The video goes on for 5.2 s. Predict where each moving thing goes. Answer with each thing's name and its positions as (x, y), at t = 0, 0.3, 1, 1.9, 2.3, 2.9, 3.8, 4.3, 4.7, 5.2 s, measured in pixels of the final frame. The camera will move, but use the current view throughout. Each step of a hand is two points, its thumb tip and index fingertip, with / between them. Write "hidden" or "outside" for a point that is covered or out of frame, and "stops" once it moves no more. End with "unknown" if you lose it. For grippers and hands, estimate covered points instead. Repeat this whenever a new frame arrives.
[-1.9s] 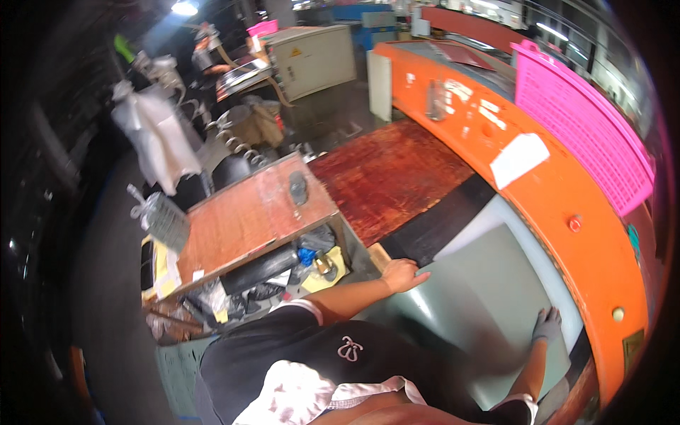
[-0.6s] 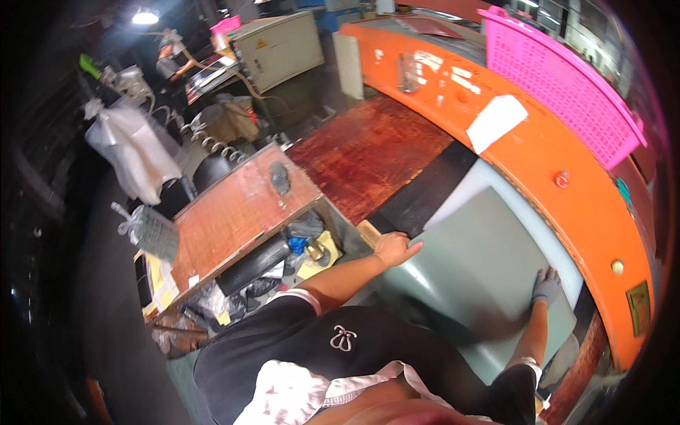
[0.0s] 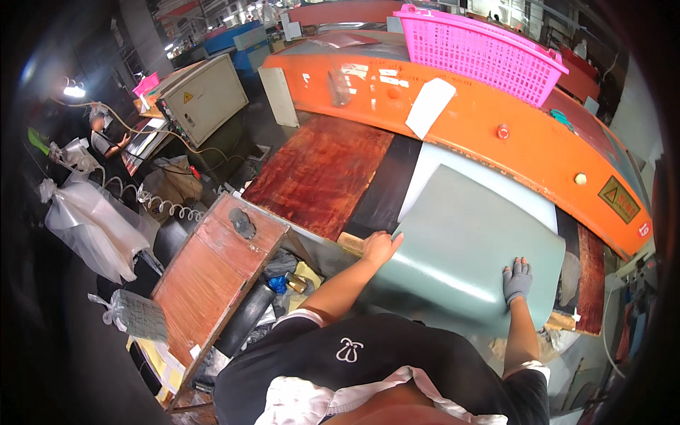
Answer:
grey-green sheet: (473, 250) (470, 260) (467, 287) (466, 245) (468, 251) (470, 251) (470, 240) (480, 221) (476, 230) (472, 225)
white plastic cutting board: (489, 181) (489, 181) (489, 181) (489, 181) (489, 181) (489, 181) (489, 181) (489, 181) (503, 222) (475, 235)
left hand: (401, 236)/(387, 245) (400, 244)/(385, 250) (372, 270)/(355, 276) (391, 202)/(380, 211) (371, 256)/(363, 261) (371, 243)/(370, 243) (368, 254)/(361, 261) (401, 223)/(389, 225) (394, 235)/(381, 234) (402, 198)/(397, 188)
right hand: (507, 270)/(518, 260) (511, 302)/(524, 293) (531, 344)/(536, 346) (541, 241)/(551, 241) (538, 323)/(547, 321) (547, 307)/(544, 312) (535, 328)/(532, 333) (547, 278)/(547, 283) (546, 289)/(550, 295) (549, 277)/(552, 285)

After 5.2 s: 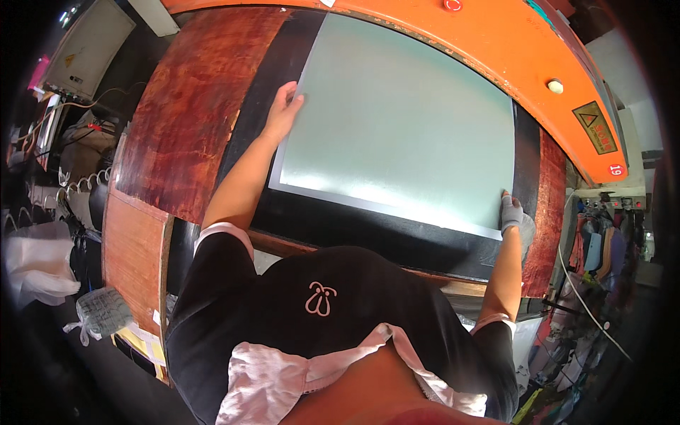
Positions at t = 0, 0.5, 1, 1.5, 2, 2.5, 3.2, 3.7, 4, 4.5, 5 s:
grey-green sheet: (404, 122) (401, 122) (394, 151) (393, 166) (399, 154) (393, 165) (404, 174) (397, 163) (402, 153) (403, 153) (409, 151)
white plastic cutting board: (382, 207) (374, 207) (362, 233) (381, 245) (386, 250) (376, 243) hidden hidden hidden hidden hidden
left hand: (298, 96)/(292, 83) (283, 106)/(287, 94) (267, 134)/(271, 120) (283, 158)/(266, 133) (275, 204)/(260, 162) (276, 199)/(261, 165) (274, 197)/(257, 165) (273, 183)/(259, 159) (274, 180)/(259, 151) (276, 179)/(268, 153) (285, 173)/(270, 140)
right hand: (503, 192)/(506, 200) (508, 196)/(509, 207) (500, 227)/(500, 234) (492, 233)/(501, 230) (471, 247)/(503, 236) (471, 245)/(503, 233) (477, 242)/(504, 227) (476, 240)/(501, 226) (479, 239)/(503, 227) (485, 235)/(506, 228) (477, 237)/(504, 227)

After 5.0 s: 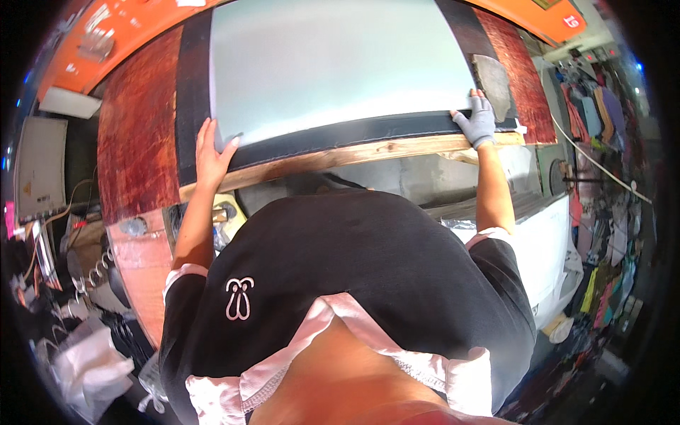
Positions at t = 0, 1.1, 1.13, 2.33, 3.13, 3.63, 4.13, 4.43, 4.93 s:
grey-green sheet: (335, 62) (334, 64) (334, 63) (331, 54) (336, 48) (323, 47) stops
grey shaped cutting die: (493, 84) (493, 84) (493, 84) (493, 84) (484, 71) (492, 69) (368, 39) (272, 61) (253, 73)
left hand: (236, 137)/(211, 119) (223, 124)/(220, 134) (224, 125)/(220, 134) (224, 125)/(216, 131) (314, 77)/(300, 59) (236, 107)/(221, 98) (227, 114)/(225, 98) (229, 122)/(230, 103) (228, 115)/(226, 97)
right hand: (454, 112)/(474, 90) (471, 97)/(475, 101) (471, 100)/(476, 101) (469, 91)/(470, 100) (470, 85)/(490, 71) (489, 69)/(491, 61) (380, 34)/(366, 26) (269, 63)/(283, 44) (268, 97)/(287, 58)

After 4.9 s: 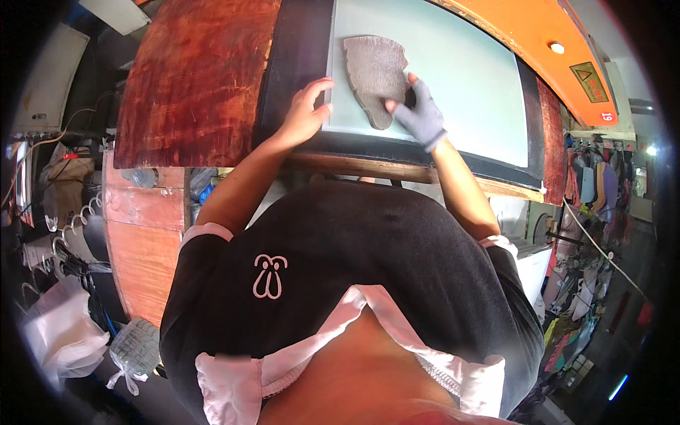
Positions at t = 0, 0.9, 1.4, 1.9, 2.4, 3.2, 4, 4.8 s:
grey shaped cutting die: (375, 74) (367, 74) (366, 74) (365, 66) (365, 66) (365, 66) (365, 66) (393, 5)
wooden sliding press table with black mat: (295, 64) (295, 64) (295, 64) (295, 64) (311, 10) outside outside outside
left hand: (327, 103)/(331, 83) (337, 37)/(343, 33) (337, 38)/(341, 31) (318, 58)/(316, 45) (347, 67)/(336, 66) outside outside (377, 60)/(372, 59)
right hand: (385, 108)/(409, 76) (367, 130)/(387, 88) (372, 129)/(387, 88) (415, 141)/(430, 123) (451, 86)/(456, 91) (523, 39)/(520, 42) (479, 46)/(480, 51) (375, 24)/(398, 7)

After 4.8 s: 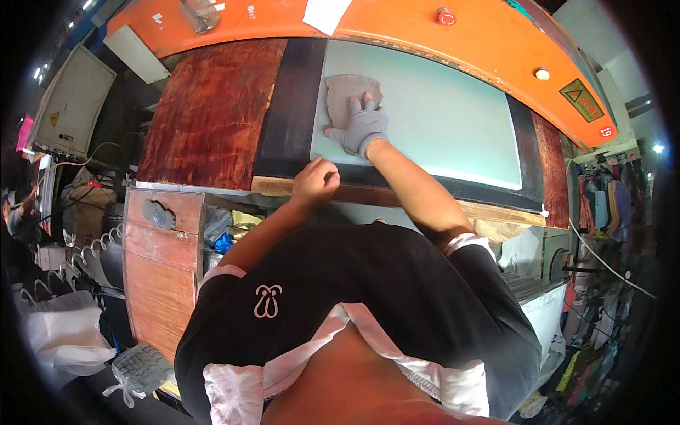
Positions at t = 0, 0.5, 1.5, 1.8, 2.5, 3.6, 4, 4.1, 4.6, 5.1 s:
grey shaped cutting die: (351, 103) (356, 123) (408, 135) (407, 137) (393, 140) (393, 140) (393, 140) (393, 140) (393, 140) (390, 180)
wooden sliding press table with black mat: (292, 106) (292, 116) (292, 116) (292, 116) (288, 128) (273, 149) (269, 139) (271, 137) (271, 169) (272, 187)
left hand: (335, 175)/(330, 174) (321, 166)/(321, 154) (322, 167)/(321, 154) (321, 175)/(320, 160) (326, 192)/(317, 196) (313, 156)/(309, 157) (326, 147)/(318, 147) (331, 147)/(322, 150) (341, 214)/(329, 220) (360, 258)/(362, 245)
right hand: (334, 131)/(359, 100) (348, 138)/(365, 110) (384, 154)/(408, 129) (399, 152)/(424, 131) (428, 199)/(433, 201) (430, 167)/(437, 168) (436, 161)/(438, 160) (442, 162)/(442, 162) (429, 200)/(444, 185) (367, 208)/(398, 178)

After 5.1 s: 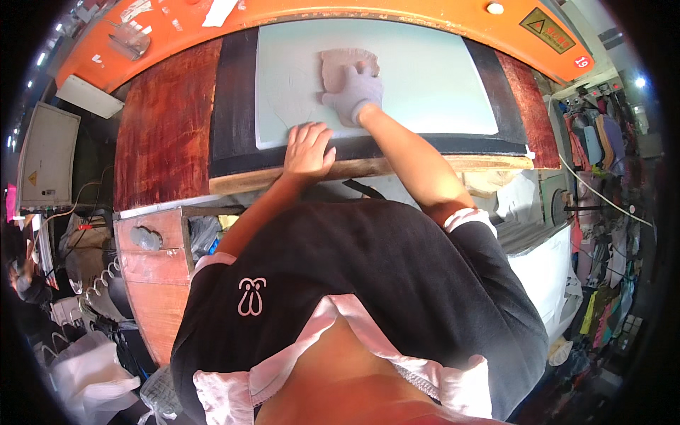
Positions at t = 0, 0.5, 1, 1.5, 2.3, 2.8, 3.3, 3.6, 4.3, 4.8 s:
grey shaped cutting die: (348, 79) (404, 80) (407, 80) (405, 82) (403, 82) (397, 69) (383, 28) stops
wooden sliding press table with black mat: (234, 101) (234, 101) (234, 101) (234, 101) (234, 101) (236, 89) (236, 78) (237, 62) (227, 59) (237, 47)
left hand: (330, 150)/(328, 133) (328, 156)/(329, 139) (327, 156)/(328, 139) (327, 155)/(328, 138) (335, 163)/(328, 136) (330, 147)/(325, 123) (321, 124)/(312, 128) (312, 83)/(302, 87) (290, 50)/(284, 54) (286, 47)/(278, 52)
right hand: (326, 96)/(352, 69) (385, 94)/(403, 72) (390, 96)/(409, 74) (386, 97)/(407, 74) (393, 121)/(420, 92) (391, 110)/(414, 80) (419, 120)/(425, 122) (405, 79)/(410, 83) (438, 31)/(438, 38) (409, 51)/(415, 56)

